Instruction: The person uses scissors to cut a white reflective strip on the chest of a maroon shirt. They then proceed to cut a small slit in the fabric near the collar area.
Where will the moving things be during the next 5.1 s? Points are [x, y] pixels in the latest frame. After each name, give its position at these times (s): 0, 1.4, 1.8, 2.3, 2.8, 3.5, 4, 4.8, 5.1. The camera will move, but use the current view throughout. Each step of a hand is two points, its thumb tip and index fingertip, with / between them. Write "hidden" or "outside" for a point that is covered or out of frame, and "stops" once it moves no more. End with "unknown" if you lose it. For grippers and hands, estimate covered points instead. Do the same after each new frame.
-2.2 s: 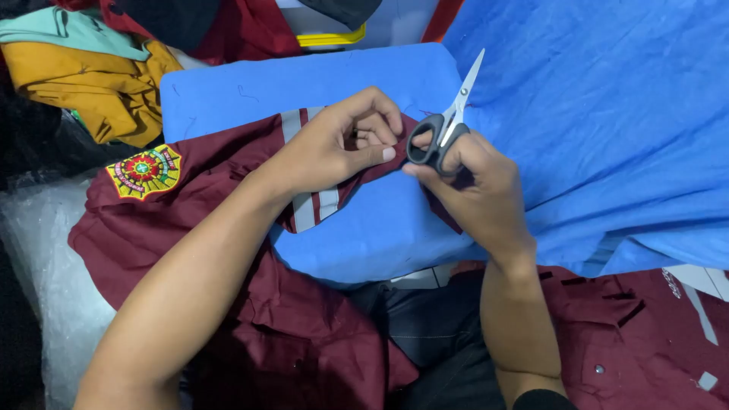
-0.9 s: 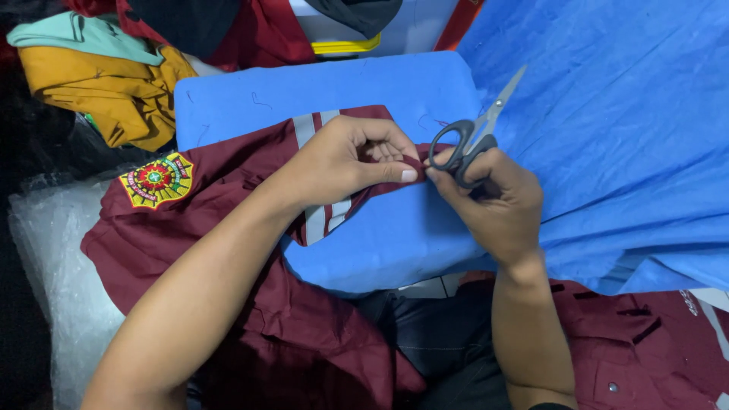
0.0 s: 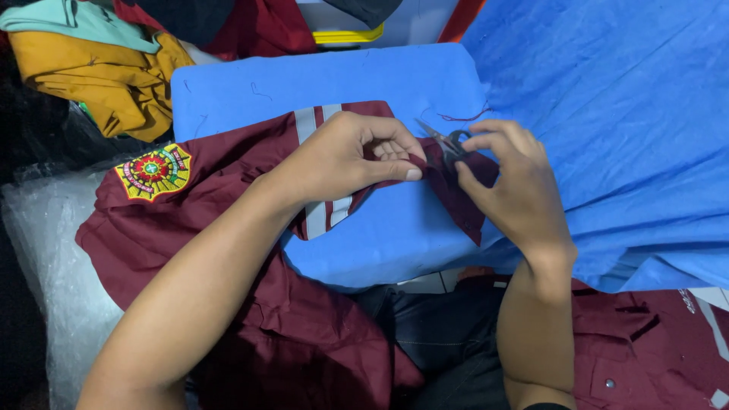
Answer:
black-handled scissors: [444, 143] [481, 148] [478, 150] [474, 155] [476, 155] [460, 183] stops
left hand: [418, 176]/[425, 165] [416, 175]/[420, 167] [417, 178]/[421, 170] [414, 188]/[417, 179] [412, 191]/[414, 184] [396, 181]/[402, 176] [402, 180]/[403, 174] stops
right hand: [460, 164]/[464, 149] [498, 148]/[502, 130] [497, 146]/[498, 131] [495, 145]/[495, 138] [492, 151]/[499, 147] [481, 204]/[484, 177] [480, 215]/[487, 194] [482, 206]/[491, 188] [482, 204]/[491, 191]

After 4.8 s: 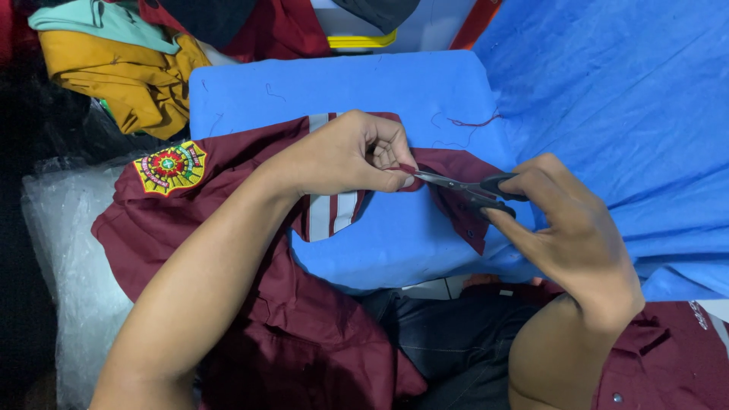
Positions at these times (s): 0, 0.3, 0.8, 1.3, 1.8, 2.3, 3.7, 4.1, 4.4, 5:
black-handled scissors: [469, 189] [470, 189] [476, 184] [467, 172] [464, 173] [502, 160] [421, 155] [416, 158] [404, 165] [402, 161]
maroon shirt with reflective strips: [276, 260] [275, 260] [276, 260] [276, 262] [275, 262] [276, 263] [286, 360] [290, 339] [310, 337] [307, 336]
left hand: [414, 183]/[413, 176] [414, 182]/[412, 178] [411, 184]/[413, 177] [412, 187]/[415, 166] [413, 189]/[414, 172] [412, 169]/[418, 159] [336, 287]/[265, 251] [281, 242]/[272, 237] [272, 231]/[274, 235] [294, 235]/[296, 241]
right hand: [491, 211]/[500, 194] [490, 209]/[500, 197] [494, 205]/[504, 187] [486, 183]/[492, 157] [482, 181]/[483, 160] [486, 182]/[477, 189] [403, 166]/[425, 177] [402, 172]/[414, 187] [360, 223]/[402, 195] [379, 195]/[404, 190]

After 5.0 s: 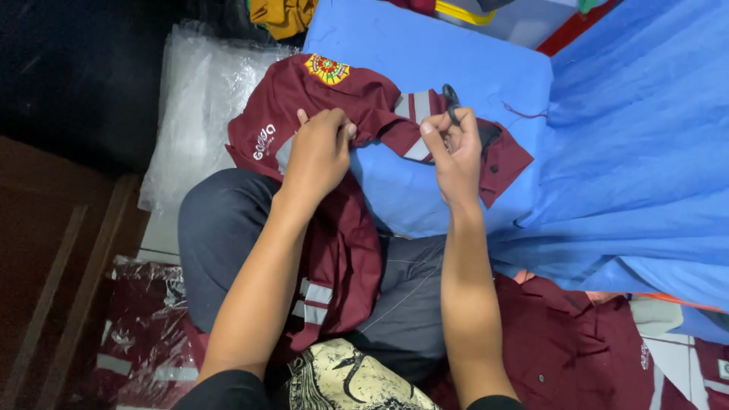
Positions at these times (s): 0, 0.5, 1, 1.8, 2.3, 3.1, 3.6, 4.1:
black-handled scissors: [451, 105] [458, 95] [447, 104] [457, 113] [437, 98] [375, 66] [447, 93] [445, 133]
maroon shirt with reflective strips: [330, 205] [310, 162] [320, 169] [310, 177] [295, 173] [286, 142] [302, 152] [314, 177]
left hand: [351, 129]/[350, 135] [344, 145]/[345, 130] [353, 131]/[351, 130] [354, 122]/[352, 129] [301, 160]/[291, 175] [270, 126]/[284, 130] [320, 159]/[342, 132] [316, 168]/[350, 150]
right hand: [423, 124]/[443, 129] [429, 115]/[454, 121] [415, 138]/[437, 137] [421, 135]/[447, 143] [374, 132]/[400, 130] [332, 102]/[331, 118] [403, 123]/[437, 133] [411, 150]/[435, 165]

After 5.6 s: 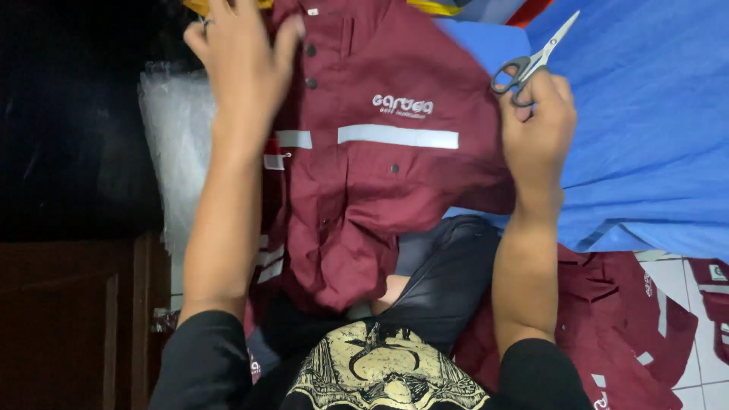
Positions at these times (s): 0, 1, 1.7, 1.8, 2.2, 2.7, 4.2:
black-handled scissors: [535, 60] [438, 129] [440, 128] [442, 129] [439, 132] [438, 133] [419, 138]
maroon shirt with reflective strips: [359, 159] [349, 173] [354, 165] stops
left hand: [296, 22]/[258, 2] [381, 186]/[380, 151] [385, 179]/[381, 181] [392, 194]/[381, 203] [370, 163]/[379, 156] [360, 141]/[355, 145] [355, 156]/[348, 158]
right hand: [510, 88]/[531, 119] [419, 143]/[443, 165] [429, 147]/[445, 165] [427, 146]/[445, 165] [428, 146]/[447, 167] [424, 147]/[448, 168] [423, 154]/[437, 142]

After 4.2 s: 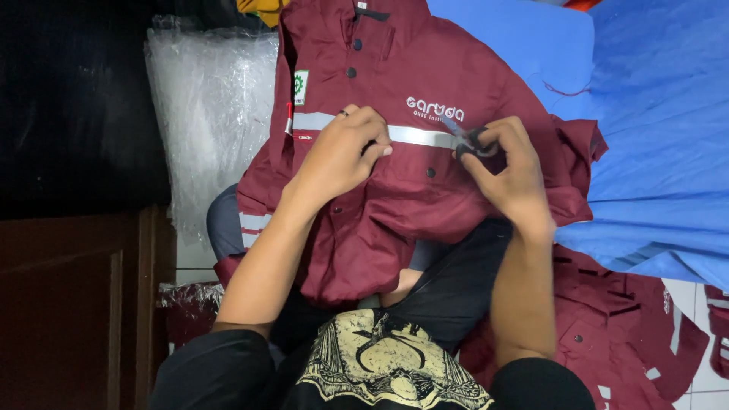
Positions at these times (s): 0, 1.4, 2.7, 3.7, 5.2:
black-handled scissors: [461, 136] [434, 86] [444, 115] [444, 119] [432, 131]
maroon shirt with reflective strips: [384, 162] [386, 149] stops
left hand: [388, 151]/[381, 152] [389, 133]/[383, 133] [393, 129]/[389, 135] [387, 122]/[383, 128] [389, 128]/[386, 132]
right hand: [463, 153]/[482, 142] [456, 95]/[446, 82] [471, 123]/[474, 108] [469, 128]/[471, 115] [462, 140]/[464, 116]

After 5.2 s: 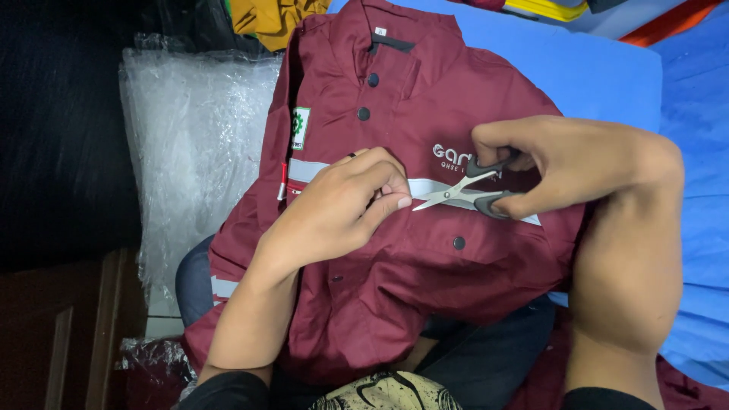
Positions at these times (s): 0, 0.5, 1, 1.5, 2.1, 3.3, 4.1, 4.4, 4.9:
black-handled scissors: [459, 195] [461, 198] [466, 197] [461, 197] [462, 197] [475, 168] [463, 182] [460, 193] [458, 190]
right hand: [498, 210]/[502, 180] [498, 219]/[514, 190] [507, 216]/[527, 186] [499, 216]/[510, 190] [491, 202]/[521, 194] [510, 182]/[529, 170] [497, 200]/[515, 176] [499, 209]/[515, 184] [493, 196]/[517, 183]

